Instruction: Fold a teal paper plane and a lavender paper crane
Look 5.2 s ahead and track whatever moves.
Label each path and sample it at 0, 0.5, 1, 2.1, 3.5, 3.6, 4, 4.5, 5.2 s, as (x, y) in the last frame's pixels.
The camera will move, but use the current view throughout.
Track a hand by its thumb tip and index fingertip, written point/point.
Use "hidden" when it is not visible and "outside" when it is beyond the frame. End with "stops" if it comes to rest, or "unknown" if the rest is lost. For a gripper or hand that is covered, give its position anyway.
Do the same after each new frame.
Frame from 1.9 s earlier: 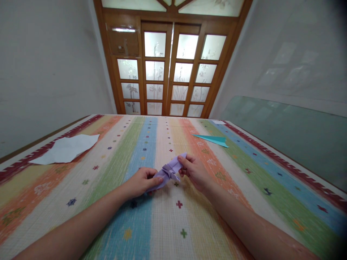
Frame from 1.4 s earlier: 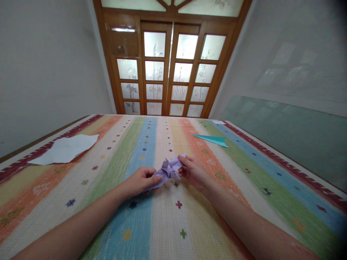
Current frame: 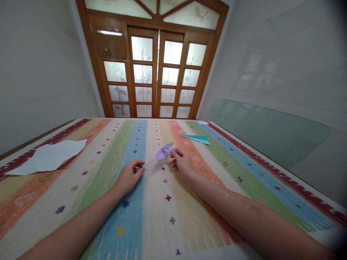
lavender paper crane: (163, 153) (216, 144) hidden (217, 143) stops
creased white paper sheet: (50, 157) (50, 157) (50, 157) (50, 157) (149, 163) (148, 163) (147, 162) (150, 159) (149, 164)
left hand: (145, 168)/(145, 165) (146, 172)/(148, 173) (147, 172)/(148, 174) (142, 173)/(141, 172) (142, 168)/(144, 170) (139, 169)/(141, 171) (146, 179)/(148, 181) (129, 157)/(126, 152) (129, 158)/(130, 161)
right hand: (172, 150)/(173, 156) (220, 138)/(220, 140) unknown

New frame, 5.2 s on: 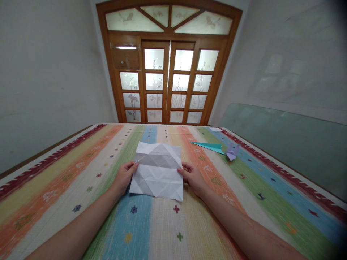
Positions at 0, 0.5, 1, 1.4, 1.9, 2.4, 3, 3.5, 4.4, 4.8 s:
creased white paper sheet: (158, 170) (159, 170) (162, 179) (161, 178) (160, 180) (155, 189) (156, 195) (160, 194) stops
left hand: (139, 164)/(139, 166) (140, 166)/(139, 163) (140, 168)/(142, 170) (143, 171)/(143, 168) (143, 172)/(144, 172) (144, 177)/(148, 175) (152, 189)/(162, 186) (157, 199)/(159, 180) (158, 197)/(158, 179) (158, 197)/(159, 176)
right hand: (178, 169)/(176, 165) (181, 169)/(179, 165) (184, 170)/(183, 170) (180, 171)/(181, 159) (178, 180)/(178, 158) (173, 189)/(163, 179) (168, 199)/(160, 194) (175, 199)/(175, 205) (177, 184)/(182, 190) (172, 197)/(177, 193)

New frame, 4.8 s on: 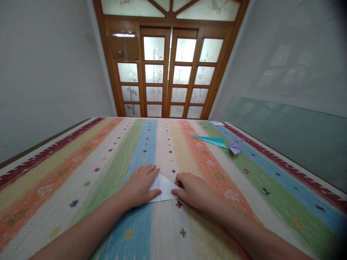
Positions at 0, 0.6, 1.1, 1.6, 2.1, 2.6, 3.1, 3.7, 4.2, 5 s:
creased white paper sheet: (164, 188) (170, 172) (170, 164) (162, 174) (162, 182) (155, 188) (157, 192) (157, 198) (154, 204) (159, 200)
left hand: (159, 192)/(160, 170) (163, 181)/(163, 169) (162, 181)/(170, 174) (154, 175)/(159, 170) (159, 174)/(161, 177) (153, 168)/(154, 175) (156, 169)/(155, 178) (156, 178)/(159, 178) (157, 187)/(159, 189) (157, 191)/(152, 189)
right hand: (174, 192)/(179, 188) (178, 183)/(178, 183) (171, 195)/(166, 197) (174, 184)/(176, 162) (173, 179)/(171, 170) (182, 189)/(169, 188) (182, 187)/(177, 190) (177, 180)/(173, 182) (168, 203)/(159, 196) (183, 205)/(190, 208)

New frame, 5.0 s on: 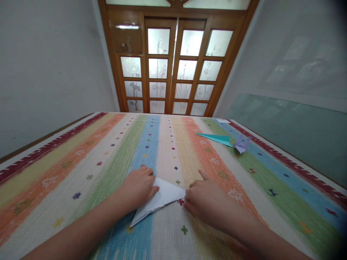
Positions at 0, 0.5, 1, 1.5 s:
creased white paper sheet: (161, 196) (167, 195) (170, 194) (169, 193)
left hand: (159, 187)/(154, 185) (164, 195)/(168, 194) (158, 204)/(172, 192) (155, 200)/(168, 198)
right hand: (185, 202)/(193, 205) (182, 168)/(188, 178) (177, 183)/(174, 185) (177, 184)/(173, 186)

